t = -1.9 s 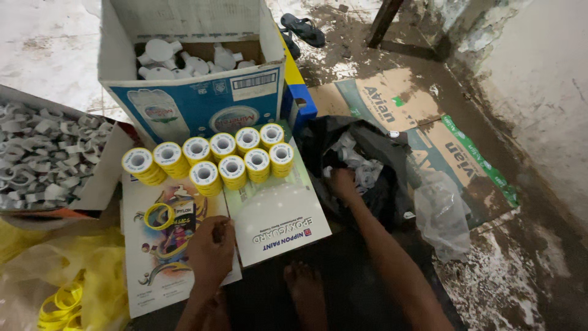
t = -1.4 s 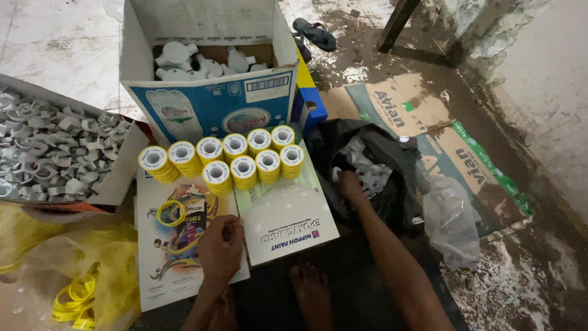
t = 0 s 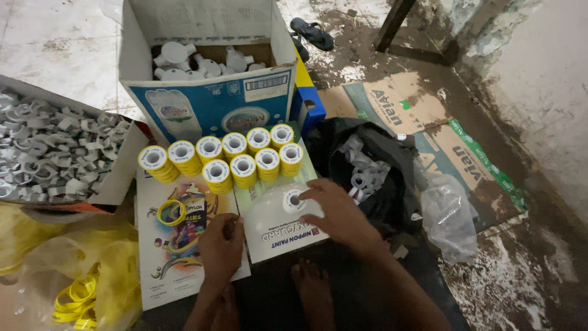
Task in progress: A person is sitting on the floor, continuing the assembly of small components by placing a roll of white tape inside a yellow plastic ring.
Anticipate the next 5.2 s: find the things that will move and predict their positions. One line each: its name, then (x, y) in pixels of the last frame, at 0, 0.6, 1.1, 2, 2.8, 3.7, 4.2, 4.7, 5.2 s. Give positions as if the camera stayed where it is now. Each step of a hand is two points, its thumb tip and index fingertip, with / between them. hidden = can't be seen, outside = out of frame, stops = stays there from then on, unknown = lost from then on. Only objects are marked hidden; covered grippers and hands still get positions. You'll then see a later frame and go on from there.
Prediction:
white tape roll: hidden hidden hidden (359, 189) (318, 200) (318, 208) (319, 214) stops
right hand: (302, 219)/(299, 199) (366, 194)/(354, 185) (350, 201)/(354, 185) (360, 198)/(357, 180) (319, 202)/(312, 184) (316, 208)/(315, 180) (369, 184)/(362, 174) (355, 201)/(340, 192) (344, 198)/(342, 196)

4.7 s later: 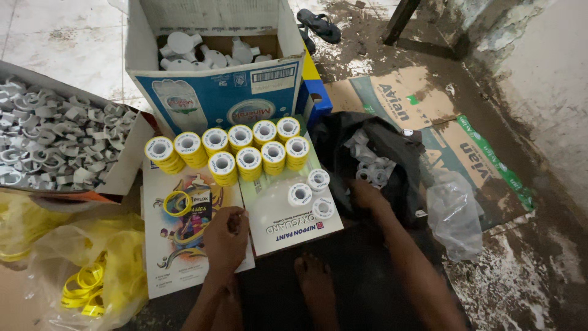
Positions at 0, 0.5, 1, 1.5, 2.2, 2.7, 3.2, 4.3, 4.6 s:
white tape roll: hidden hidden (345, 183) (319, 174) (271, 195) (267, 199) (268, 198) (234, 216) (234, 218)
white tape roll: hidden hidden hidden (317, 179) (275, 198) (273, 202) (274, 195) stops
yellow plastic ring: (177, 203) (177, 203) (177, 203) (177, 203) (177, 203) (177, 203) (216, 206) (230, 210) (234, 212)
left hand: (244, 215)/(242, 214) (243, 215)/(242, 215) (243, 215)/(241, 214) (242, 215)/(240, 214) (240, 216)/(238, 215) (188, 212)/(153, 194) (196, 205)/(205, 192) (237, 213)/(234, 198) (237, 218)/(235, 201)
right hand: (359, 197)/(344, 188) (348, 194)/(346, 192) (355, 191)/(352, 190) (311, 188)/(322, 177) (272, 210)/(276, 197) (253, 210)/(259, 196) (265, 204)/(274, 191) (229, 229)/(231, 210) (237, 218)/(240, 200)

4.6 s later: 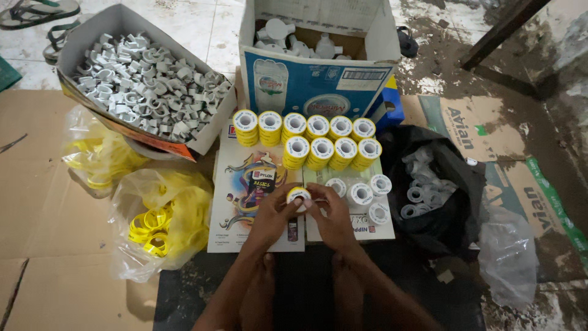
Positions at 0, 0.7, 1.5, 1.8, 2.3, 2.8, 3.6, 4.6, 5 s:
white tape roll: (300, 200) (302, 203) (302, 203) (303, 203) (302, 201) (268, 160) stops
yellow plastic ring: (298, 194) (301, 198) (302, 198) (303, 198) (302, 199) (268, 162) stops
left hand: (304, 200)/(303, 184) (306, 201)/(306, 188) (307, 200)/(305, 185) (306, 204)/(302, 184) (308, 210)/(301, 187) (277, 170)/(264, 150) (165, 216)/(170, 213) (168, 225)/(157, 215) (158, 227)/(157, 210)
right hand: (305, 200)/(309, 184) (312, 197)/(311, 190) (310, 198)/(310, 192) (311, 196)/(312, 190) (312, 195)/(311, 190) (309, 200)/(308, 196) (308, 206)/(307, 201) (318, 209)/(321, 193) (316, 210)/(319, 196)

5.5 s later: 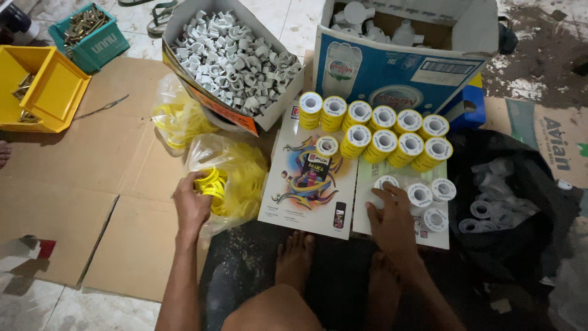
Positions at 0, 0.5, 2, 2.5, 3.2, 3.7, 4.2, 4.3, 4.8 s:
white tape roll: (387, 186) (387, 186) (387, 186) (387, 186) (380, 187) (380, 189) (375, 194) (373, 196) (369, 199)
bunch of yellow plastic rings: (210, 184) (235, 183) (312, 180) (316, 181) (311, 178) stops
yellow plastic ring: hidden hidden (349, 179) (349, 179) (354, 187) (358, 192) (358, 193) (358, 194) (364, 194)
left hand: (207, 193)/(206, 176) (240, 192)/(241, 164) (306, 196)/(306, 151) (328, 202)/(324, 176) (355, 193)/(353, 161) (360, 203)/(358, 179) (363, 202)/(361, 172) (365, 206)/(364, 177) (362, 203)/(367, 181)
right hand: (371, 202)/(375, 189) (369, 201)/(375, 190) (375, 198)/(377, 191) (375, 198)/(378, 192) (376, 200)/(376, 201) (376, 200)/(381, 191) (374, 203)/(390, 181) (372, 203)/(386, 181) (365, 204)/(377, 183)

